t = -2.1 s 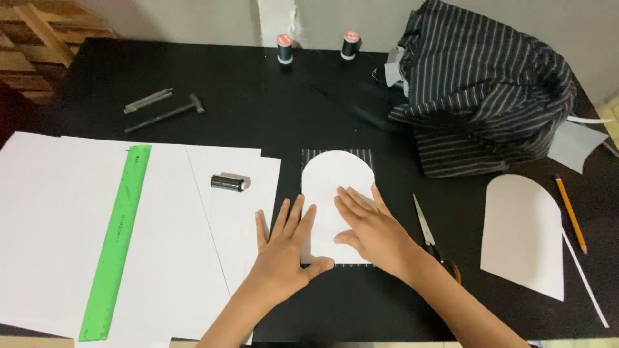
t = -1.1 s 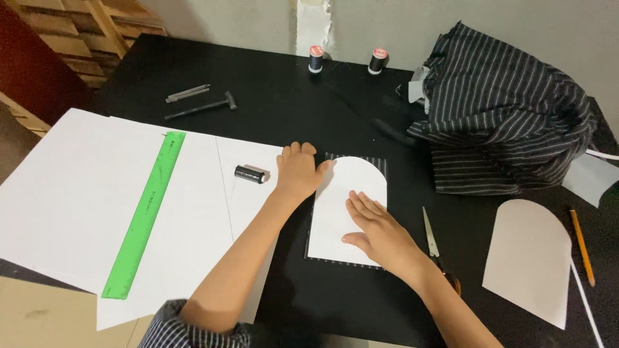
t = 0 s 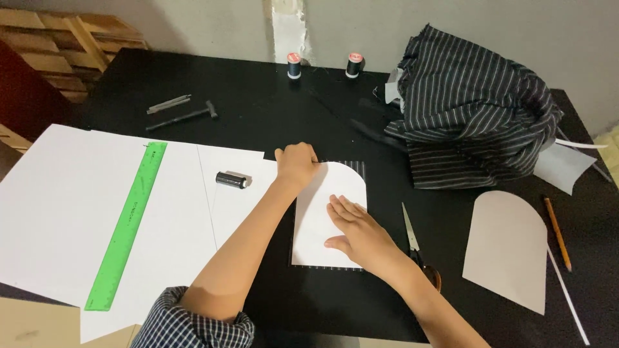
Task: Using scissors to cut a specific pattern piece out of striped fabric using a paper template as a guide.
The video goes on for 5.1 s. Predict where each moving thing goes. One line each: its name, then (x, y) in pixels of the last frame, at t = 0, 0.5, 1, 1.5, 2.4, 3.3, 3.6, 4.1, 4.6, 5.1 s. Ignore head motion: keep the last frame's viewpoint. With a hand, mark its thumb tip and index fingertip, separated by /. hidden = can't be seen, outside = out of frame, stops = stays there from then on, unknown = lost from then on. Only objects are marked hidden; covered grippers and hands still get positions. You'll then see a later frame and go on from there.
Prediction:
orange-handled scissors: (415, 252) (415, 252) (415, 252) (415, 252) (428, 247) (405, 234) (399, 237) stops
white arched paper template: (330, 216) (325, 250) (327, 252) stops
small rectangular striped fabric piece: (330, 216) (325, 249) stops
left hand: (314, 166)/(316, 168) (310, 190)/(310, 194) (332, 251)/(334, 220) (339, 259)/(340, 229) (345, 257)/(341, 230) (351, 253)/(351, 219) stops
right hand: (326, 246)/(328, 208) (323, 284)/(323, 239) (326, 284)/(322, 243) (433, 266)/(434, 260) (430, 265)/(430, 273) (399, 237)/(423, 266) (392, 242)/(414, 266) (385, 245)/(414, 272) stops

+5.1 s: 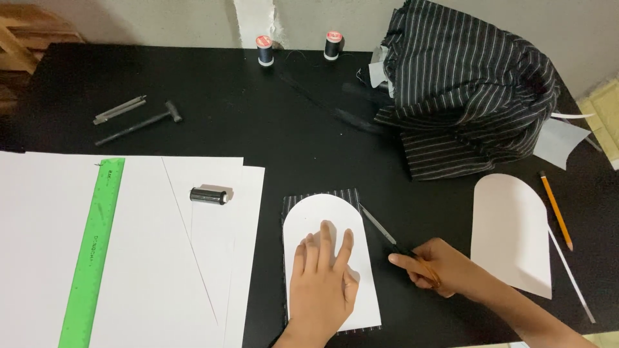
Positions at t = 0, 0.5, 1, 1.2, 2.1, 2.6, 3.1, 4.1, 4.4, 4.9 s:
orange-handled scissors: (401, 248) (402, 248) (402, 247) (404, 246) (402, 242) (403, 240) (399, 235) (400, 235) (398, 236) (395, 236)
right hand: (387, 255)/(420, 282) (387, 255)/(425, 282) (388, 256)/(430, 276) (390, 254)/(430, 275) (386, 250)/(423, 270) (389, 250)/(431, 268) (385, 244)/(428, 262) (387, 245)/(429, 260) (383, 244)/(425, 262) (381, 244)/(420, 263)

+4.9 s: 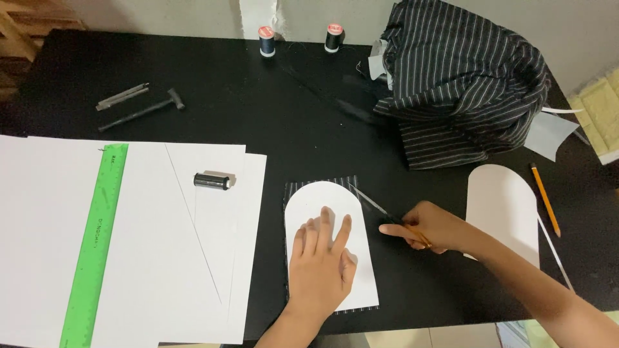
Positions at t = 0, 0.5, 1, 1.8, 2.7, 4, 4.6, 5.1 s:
orange-handled scissors: (393, 218) (394, 218) (394, 213) (396, 209) (393, 205) (388, 196) (390, 192) (387, 188)
right hand: (379, 227)/(416, 243) (380, 226)/(418, 242) (379, 224)/(420, 234) (382, 221)/(424, 231) (383, 220)/(425, 229) (379, 212)/(420, 218) (383, 208)/(421, 210) (379, 203)/(417, 205)

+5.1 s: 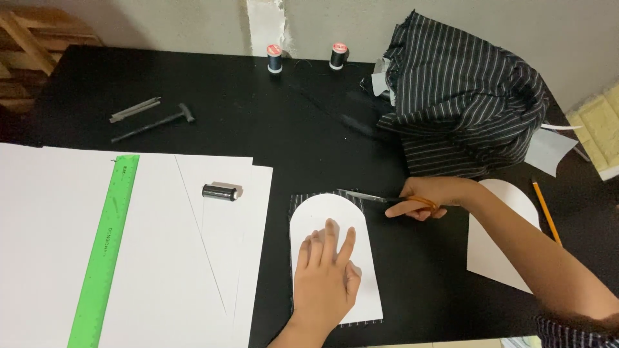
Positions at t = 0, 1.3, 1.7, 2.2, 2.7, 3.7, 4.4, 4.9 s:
orange-handled scissors: (391, 200) (385, 194) (384, 193) (384, 194) (384, 195) (384, 195) (414, 178) (420, 201)
right hand: (383, 215)/(421, 217) (385, 211)/(418, 212) (382, 210)/(416, 210) (383, 210)/(414, 209) (383, 210)/(415, 209) (382, 214)/(415, 206) (420, 192)/(435, 196) (393, 217)/(381, 204)

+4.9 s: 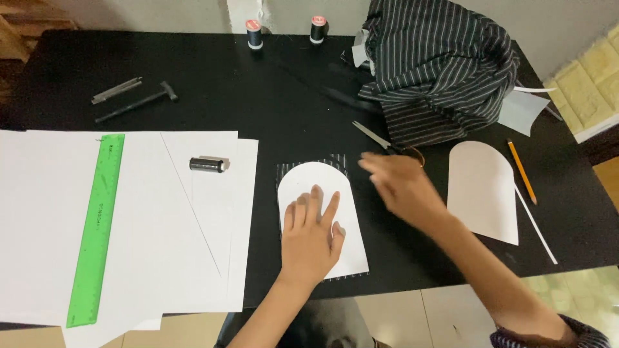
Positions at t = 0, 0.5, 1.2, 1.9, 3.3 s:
orange-handled scissors: (391, 148) (391, 148) (391, 148) (400, 143) (388, 193)
tiny triangular striped fabric scrap: (339, 159) (338, 159) (354, 149) (365, 143) (365, 143)
right hand: (375, 174)/(363, 163) (343, 164)/(332, 143) (358, 150)/(351, 144) (407, 158)/(412, 149) (388, 209)/(411, 223)

